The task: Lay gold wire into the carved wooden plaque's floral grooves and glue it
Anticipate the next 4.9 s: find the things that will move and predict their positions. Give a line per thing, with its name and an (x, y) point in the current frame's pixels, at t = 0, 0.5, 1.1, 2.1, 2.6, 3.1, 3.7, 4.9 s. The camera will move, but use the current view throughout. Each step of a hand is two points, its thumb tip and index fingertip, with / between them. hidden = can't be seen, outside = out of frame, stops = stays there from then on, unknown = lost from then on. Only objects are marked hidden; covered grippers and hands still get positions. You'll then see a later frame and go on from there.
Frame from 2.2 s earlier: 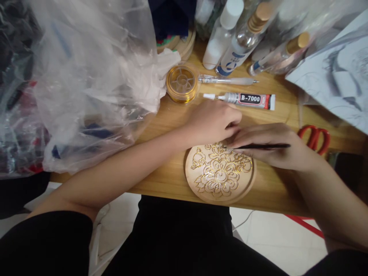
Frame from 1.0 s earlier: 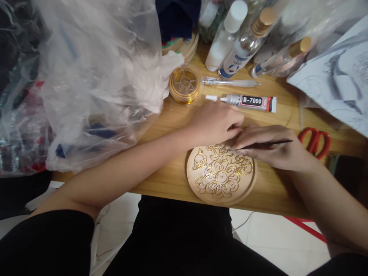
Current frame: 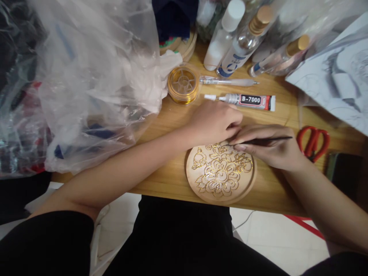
black tweezers: (259, 141) (262, 141) (267, 151) (258, 160) (256, 163) stops
left hand: (236, 127)/(228, 132) (236, 120)/(241, 122) (221, 143)/(226, 144) (220, 144)/(224, 148) (218, 142)/(226, 146) (218, 142)/(224, 147) (218, 142)/(223, 147) (216, 142)/(219, 148)
right hand: (236, 150)/(234, 146) (240, 150)/(238, 147) (244, 152)/(240, 148) (236, 155)/(235, 151) (235, 156)/(233, 152) (236, 156)/(232, 152) (234, 156)/(233, 151) (235, 156)/(231, 153)

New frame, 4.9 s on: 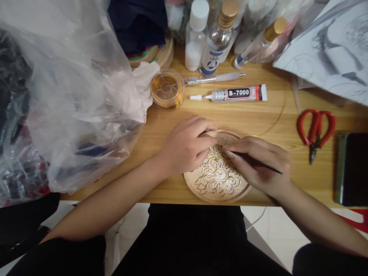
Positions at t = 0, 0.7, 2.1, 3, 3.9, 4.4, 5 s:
round wooden plaque with gold floral pattern: (218, 166) (218, 166) (218, 166) (219, 167) (219, 167) (222, 171) (248, 182)
black tweezers: (251, 159) (249, 158) (250, 157) (252, 150) (255, 151) (295, 132) (329, 188)
left hand: (208, 142)/(213, 147) (209, 142)/(212, 148) (208, 142)/(213, 147) (208, 142)/(212, 148) (211, 144)/(215, 148) (211, 146)/(222, 148) (220, 167)/(218, 156)
right hand: (229, 154)/(223, 152) (227, 154)/(223, 151) (227, 155)/(224, 151) (226, 151)/(226, 152) (229, 151)/(227, 149) (262, 125)/(262, 124) (302, 171)/(298, 164)

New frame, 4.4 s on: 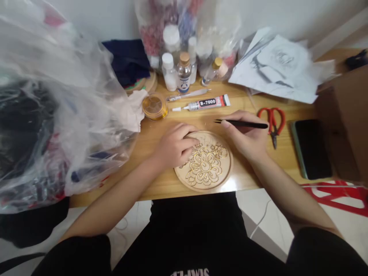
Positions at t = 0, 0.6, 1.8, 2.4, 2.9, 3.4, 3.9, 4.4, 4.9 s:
round wooden plaque with gold floral pattern: (203, 161) (224, 167) (222, 159) (223, 159) (223, 159) (224, 160) (222, 160) (222, 159) (221, 157)
black tweezers: (241, 123) (271, 158) (256, 166) (226, 172) (226, 173) (233, 172) (245, 167) (237, 162) (227, 164)
left hand: (191, 143)/(200, 144) (201, 158)/(199, 151) (198, 165)/(206, 149) (198, 165)/(206, 149) (200, 167)/(206, 154) (200, 168)/(206, 156) (210, 175)/(206, 156) stops
right hand: (222, 122)/(221, 121) (251, 149)/(250, 145) (238, 155)/(237, 142) (216, 164)/(209, 152) (215, 165)/(208, 153) (219, 165)/(211, 151) (232, 159)/(221, 147) (221, 160)/(222, 150) (214, 162)/(212, 154)

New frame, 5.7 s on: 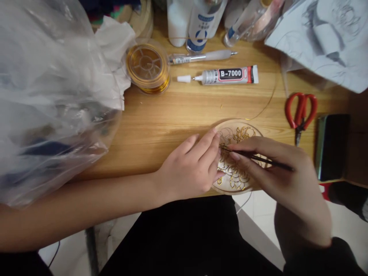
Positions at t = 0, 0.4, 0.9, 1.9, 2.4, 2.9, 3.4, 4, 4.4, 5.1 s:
left hand: (225, 171)/(219, 148) (224, 170)/(218, 148) (224, 170)/(218, 148) (221, 166)/(219, 148) (220, 165)/(219, 148) (220, 164)/(219, 148) (219, 163)/(219, 149) stops
right hand: (233, 158)/(230, 151) (232, 157)/(229, 151) (231, 156)/(229, 153) (234, 150)/(234, 145) (234, 149)/(234, 143) (236, 153)/(237, 147) (234, 157)/(233, 150) (232, 158)/(231, 151) (234, 154)/(232, 148) (235, 155)/(230, 150)

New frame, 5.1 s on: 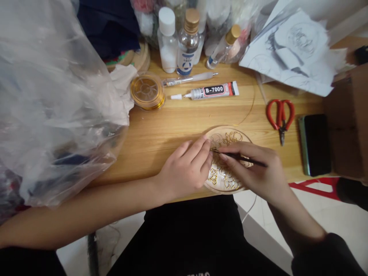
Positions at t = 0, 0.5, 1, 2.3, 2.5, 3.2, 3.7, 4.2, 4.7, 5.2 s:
black tweezers: (239, 157) (240, 159) (239, 161) (243, 166) (243, 167) (238, 163) (238, 165) (239, 165) (245, 165) (237, 166)

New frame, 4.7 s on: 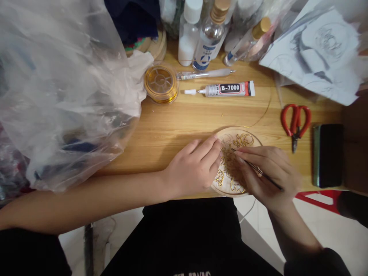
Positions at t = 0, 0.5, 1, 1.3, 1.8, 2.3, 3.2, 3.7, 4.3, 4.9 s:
black tweezers: (257, 169) (249, 170) (250, 166) (252, 163) (254, 160) (256, 159) (258, 159) (259, 160) (256, 162) (253, 165)
right hand: (237, 162)/(235, 158) (231, 163)/(228, 159) (231, 161)/(228, 155) (232, 160)/(230, 156) (233, 157)/(231, 153) (234, 156)/(233, 152) (237, 156)/(235, 153) (237, 157)/(236, 153) (235, 159)/(234, 154) (234, 162)/(230, 158)

